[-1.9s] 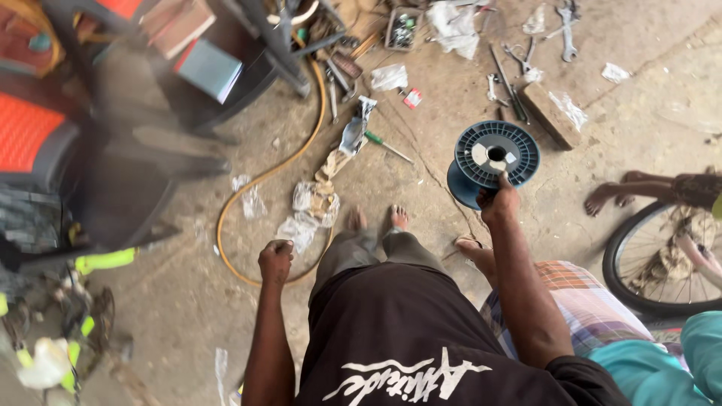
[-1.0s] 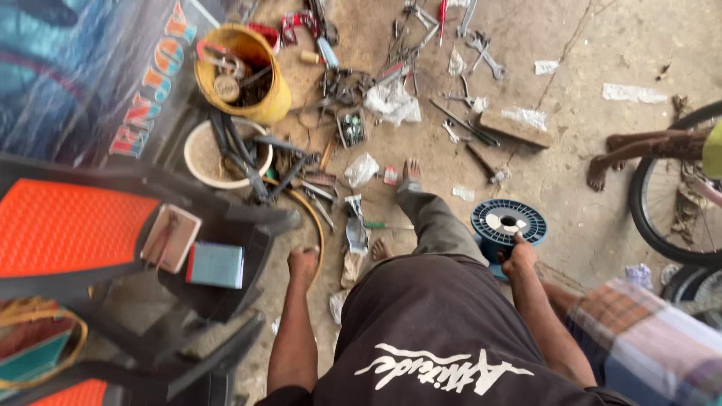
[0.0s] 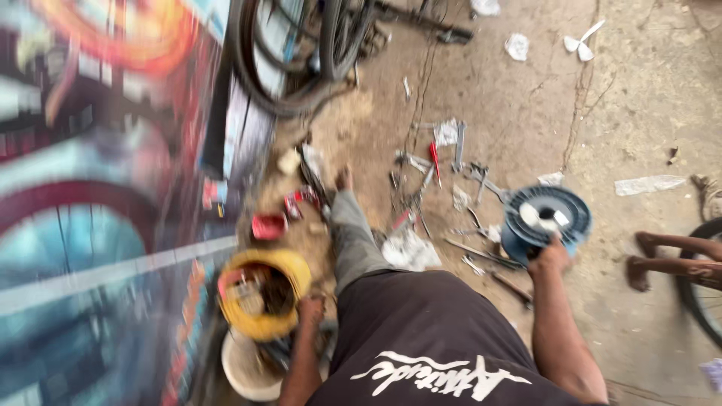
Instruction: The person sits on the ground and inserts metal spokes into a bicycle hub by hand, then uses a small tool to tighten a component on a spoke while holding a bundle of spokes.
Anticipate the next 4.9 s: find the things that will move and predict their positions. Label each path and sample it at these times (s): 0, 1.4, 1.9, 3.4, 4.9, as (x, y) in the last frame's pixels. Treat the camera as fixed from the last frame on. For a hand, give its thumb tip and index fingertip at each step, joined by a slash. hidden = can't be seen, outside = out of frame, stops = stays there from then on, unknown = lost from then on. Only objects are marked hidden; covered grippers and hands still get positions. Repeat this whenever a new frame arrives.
blue plastic spool: (544, 223) (387, 92) (347, 97) hidden hidden
left hand: (329, 285)/(327, 291) (296, 87)/(281, 83) (397, 58)/(391, 53) (424, 70)/(421, 67) (410, 85)/(413, 88)
right hand: (559, 224)/(551, 225) (372, 112)/(372, 116) (332, 112)/(335, 112) (384, 66)/(387, 67) (294, 163)/(298, 174)

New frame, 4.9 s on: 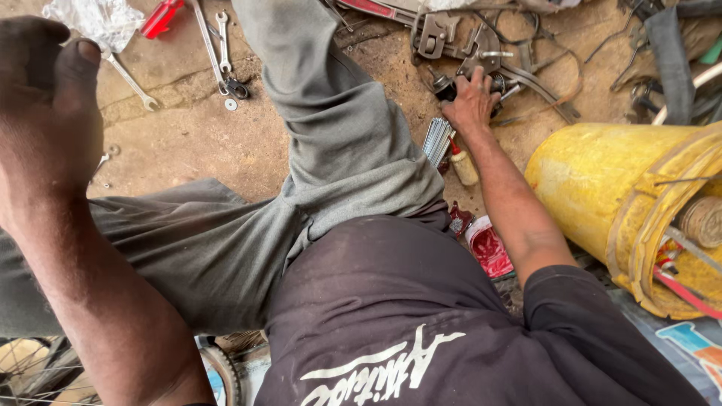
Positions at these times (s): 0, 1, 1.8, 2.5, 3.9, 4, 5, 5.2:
bundle of metal spokes: (437, 141) hidden hidden hidden hidden hidden hidden outside
black bicycle hub: (448, 87) hidden (264, 69) stops
black bicycle hub: (487, 82) hidden (250, 19) stops
left hand: (79, 74)/(66, 51) outside outside outside outside outside (95, 68)/(40, 54) (144, 72)/(36, 20)
right hand: (445, 107)/(457, 85) (432, 15)/(436, 8) (366, 87)/(369, 86) (431, 174)/(432, 176) (403, 96)/(403, 104) (405, 100)/(404, 108) unknown

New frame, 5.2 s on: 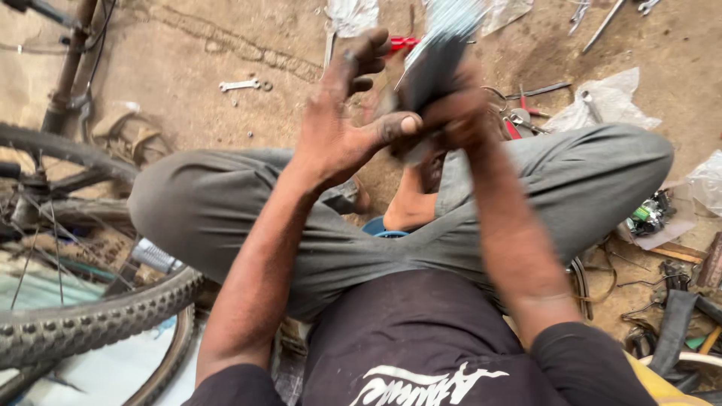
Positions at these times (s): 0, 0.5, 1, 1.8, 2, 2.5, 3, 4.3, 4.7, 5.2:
bundle of metal spokes: (438, 56) (377, 82) (349, 101) (293, 75) (307, 74) (387, 84) (410, 96) stops
red plastic spoke packet: hidden (393, 151) (374, 144) (354, 129) (361, 128) (382, 140) (391, 139) (381, 140) stops
dirty brown rag: (434, 130) (428, 145) (427, 146) (539, 104) (621, 84) (613, 78) stops
left hand: (415, 125)/(377, 41) (402, 87)/(390, 83) (353, 64)/(344, 72) (284, 29)/(283, 40) (307, 36)/(304, 48) (385, 97)/(382, 77) (408, 106)/(404, 84) (398, 75)/(397, 87) (410, 111)/(403, 70) (405, 104)/(407, 82)
right hand: (430, 115)/(420, 98) (382, 123)/(373, 109) (408, 173)/(408, 165) (611, 119)/(618, 109) (605, 101)/(625, 81) (392, 116)/(404, 73) (404, 110)/(410, 81) (420, 109)/(428, 69) (412, 111)/(419, 78) (419, 107)/(425, 63)

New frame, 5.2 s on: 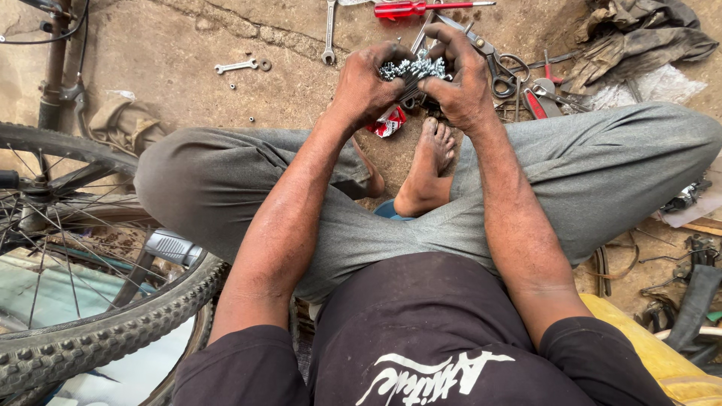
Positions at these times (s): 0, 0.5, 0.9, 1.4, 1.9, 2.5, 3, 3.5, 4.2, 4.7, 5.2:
bundle of metal spokes: (412, 74) (415, 74) (416, 72) (418, 78) (417, 70) (426, 73) (422, 78) (437, 71) (424, 65) (442, 58) (424, 59)
bundle of metal spokes: hidden hidden hidden hidden hidden (395, 67) (395, 69) (399, 70) (394, 64) (399, 63) (369, 56)
left hand: (406, 81)/(408, 56) (416, 92)/(408, 64) (410, 84)/(413, 58) (414, 86)/(412, 72) (404, 73)/(401, 52) (406, 74)/(401, 60) (404, 78)/(402, 62) (406, 85)/(404, 56) (400, 78)/(405, 57) (413, 79)/(411, 54) (374, 71)/(380, 43)
right hand: (422, 84)/(427, 34) (420, 78)/(421, 43) (415, 78)/(422, 37) (419, 80)/(410, 52) (413, 77)/(415, 54) (413, 75)/(418, 62) (408, 84)/(414, 64) (430, 76)/(437, 62) (388, 85)/(402, 41) (425, 53)/(417, 46) (419, 54)/(428, 27)

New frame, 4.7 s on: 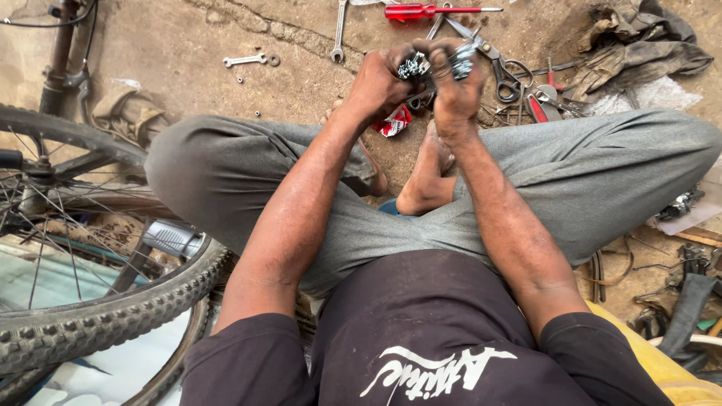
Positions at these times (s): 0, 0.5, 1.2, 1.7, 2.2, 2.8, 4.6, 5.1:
bundle of metal spokes: (455, 64) (436, 65) (423, 71) (421, 86) (448, 66) (447, 63) (489, 72) (416, 136)
bundle of metal spokes: (412, 68) (389, 64) (397, 64) (392, 95) (383, 68) (390, 41) (331, 23) (331, 23)
red plastic spoke packet: (393, 121) (393, 123) (423, 129) (416, 173) (400, 159) (402, 137) (397, 115) (397, 115)
left hand: (424, 84)/(424, 60) (386, 75)/(394, 48) (395, 61)/(386, 47) (390, 49)/(382, 56) (387, 60)/(384, 53) (390, 37)/(378, 31) (414, 51)/(416, 45) (424, 175)/(412, 136)
right hand: (440, 59)/(431, 53) (433, 60)/(441, 34) (391, 78)/(390, 77) (410, 60)/(409, 70) (442, 53)/(432, 65) (449, 65)/(432, 73) outside/(527, 9) (413, 99)/(398, 88)

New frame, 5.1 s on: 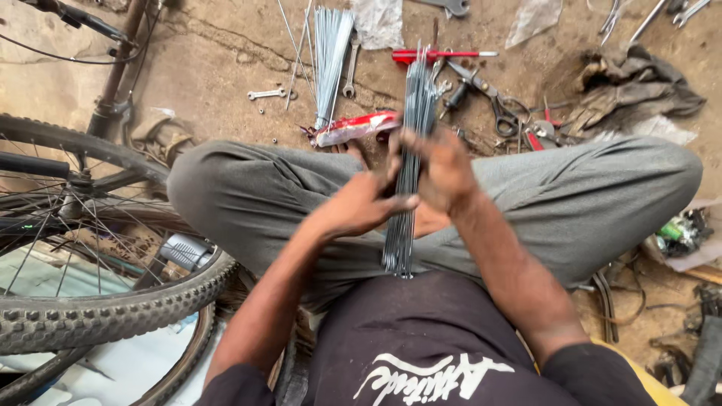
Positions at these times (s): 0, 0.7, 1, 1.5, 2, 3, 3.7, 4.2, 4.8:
bundle of metal spokes: (410, 164) (377, 135) (392, 83) (463, 153) (396, 187) (404, 173) (411, 168) (412, 174) (412, 175)
left hand: (416, 200)/(407, 163) (350, 31)/(362, 51) (385, 51)/(395, 54) (348, 104)/(406, 68) (419, 188)/(425, 173) (424, 157)/(433, 147) (432, 168)/(441, 155) (427, 167)/(437, 152) (428, 172)/(438, 161)
right hand: (406, 130)/(393, 119) (385, 158)/(365, 165) (393, 147)/(404, 136) (512, 75)/(511, 73) (472, 118)/(519, 45) (453, 75)/(436, 83) (439, 108)/(436, 97) (470, 68)/(464, 63) (511, 42)/(499, 37)

